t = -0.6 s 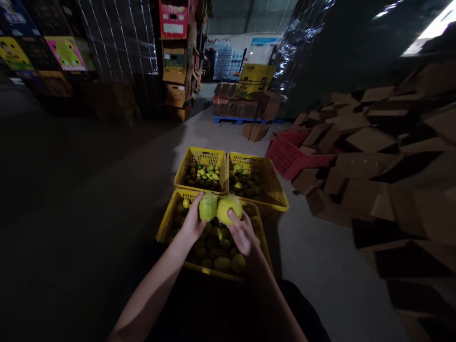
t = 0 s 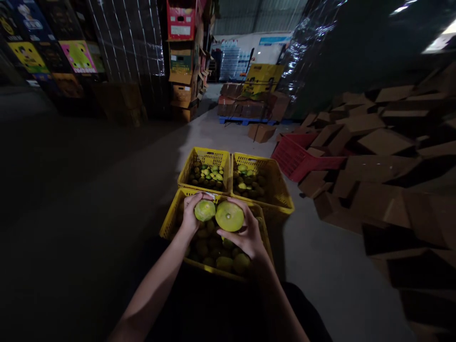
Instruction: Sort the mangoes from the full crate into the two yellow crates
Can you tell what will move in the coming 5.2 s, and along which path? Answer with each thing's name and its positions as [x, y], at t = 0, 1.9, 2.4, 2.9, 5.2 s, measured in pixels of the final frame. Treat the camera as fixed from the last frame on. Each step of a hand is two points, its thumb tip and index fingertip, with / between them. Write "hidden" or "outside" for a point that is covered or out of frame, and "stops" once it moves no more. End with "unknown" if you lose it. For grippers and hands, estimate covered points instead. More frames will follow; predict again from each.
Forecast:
large yellow-green mango: [229, 217] [242, 232] [269, 225] [259, 216] hidden
right hand: [218, 229]/[228, 201] [256, 217]/[231, 212] [285, 207]/[259, 206] [272, 202]/[255, 201] [259, 203]/[259, 200]

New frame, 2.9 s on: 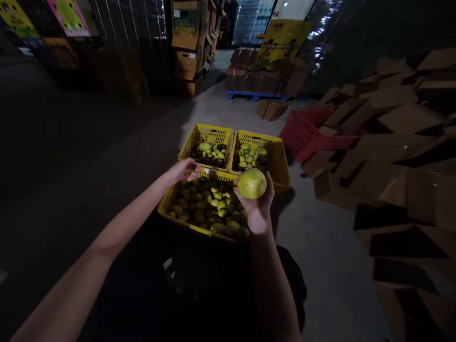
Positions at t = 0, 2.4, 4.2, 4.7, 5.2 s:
small dark green mango: hidden hidden [198, 170] [205, 167] [217, 163]
left hand: [194, 159]/[199, 165] [205, 186]/[207, 180] [194, 162]/[203, 168] [207, 163]/[208, 165] [222, 173]/[220, 154]
right hand: [265, 172]/[249, 171] [254, 174]/[254, 171] unknown

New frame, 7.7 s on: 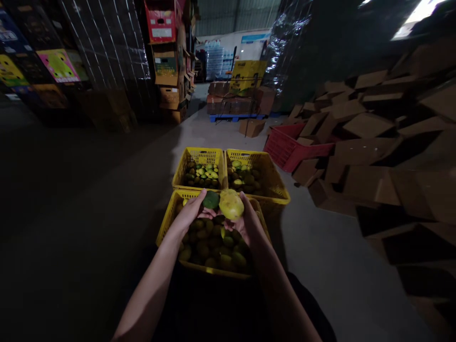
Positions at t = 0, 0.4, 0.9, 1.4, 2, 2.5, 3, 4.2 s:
small dark green mango: [211, 200] [210, 198] [214, 194] [212, 189] [208, 199] [199, 209] [198, 201] hidden
bumpy yellow mango: [231, 204] [229, 206] [234, 193] [232, 195] [226, 202] [220, 214] [219, 205] [260, 204]
left hand: [208, 187]/[215, 207] [216, 195]/[213, 199] [218, 204]/[212, 184] [205, 192]/[205, 182] [208, 188]/[210, 190] [197, 191]/[195, 198] [194, 193]/[198, 193] [222, 245]/[217, 244]
right hand: [239, 190]/[223, 201] [228, 196]/[223, 197] [227, 203]/[241, 186] [238, 197]/[237, 189] [234, 195]/[228, 197] [226, 198]/[222, 203] [227, 193]/[214, 198] [270, 197]/[259, 194]

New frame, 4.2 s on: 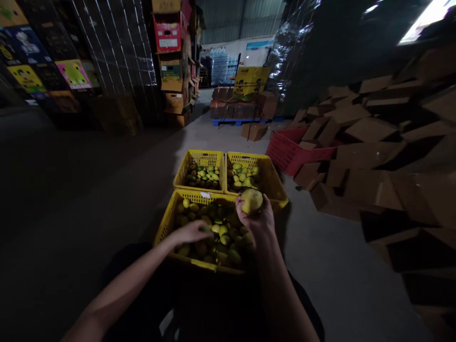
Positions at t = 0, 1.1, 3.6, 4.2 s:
bumpy yellow mango: [252, 201] [226, 199] hidden hidden
left hand: [215, 238]/[212, 238] [178, 209]/[175, 200] [168, 176]/[180, 180] [164, 181]/[175, 184]
right hand: [261, 195]/[251, 192] [233, 205]/[227, 204] [231, 215]/[227, 213] [238, 218]/[240, 214]

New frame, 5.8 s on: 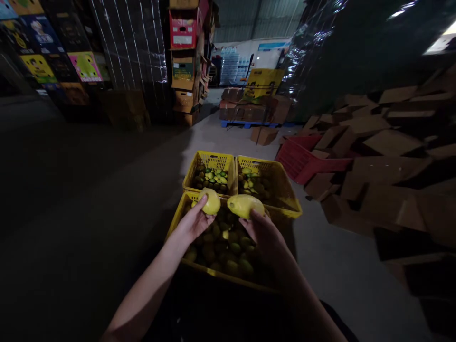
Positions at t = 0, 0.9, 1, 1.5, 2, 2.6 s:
small smooth yellow mango: [209, 201] [222, 191] [221, 190] [218, 194] stops
large oblong yellow mango: [246, 206] [245, 194] [242, 195] [241, 198] [237, 200] [239, 197]
left hand: [207, 196]/[215, 198] [223, 193]/[223, 189] [220, 190]/[222, 189] [210, 184]/[221, 207] [206, 184]/[222, 208] [226, 199]/[213, 187]
right hand: [250, 208]/[241, 201] [239, 203]/[243, 192] [238, 204]/[240, 191] [252, 190]/[233, 197] [246, 192]/[228, 201] [233, 201]/[239, 189]

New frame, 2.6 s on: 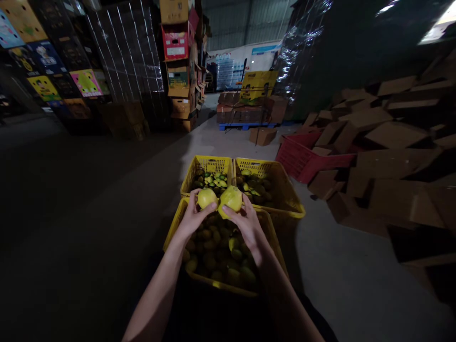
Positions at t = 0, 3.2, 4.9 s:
small smooth yellow mango: [207, 199] [232, 225] [226, 226]
large oblong yellow mango: [231, 201] [256, 229] [249, 229]
right hand: [223, 206]/[231, 193] [268, 216]/[251, 217] [261, 219]/[246, 219]

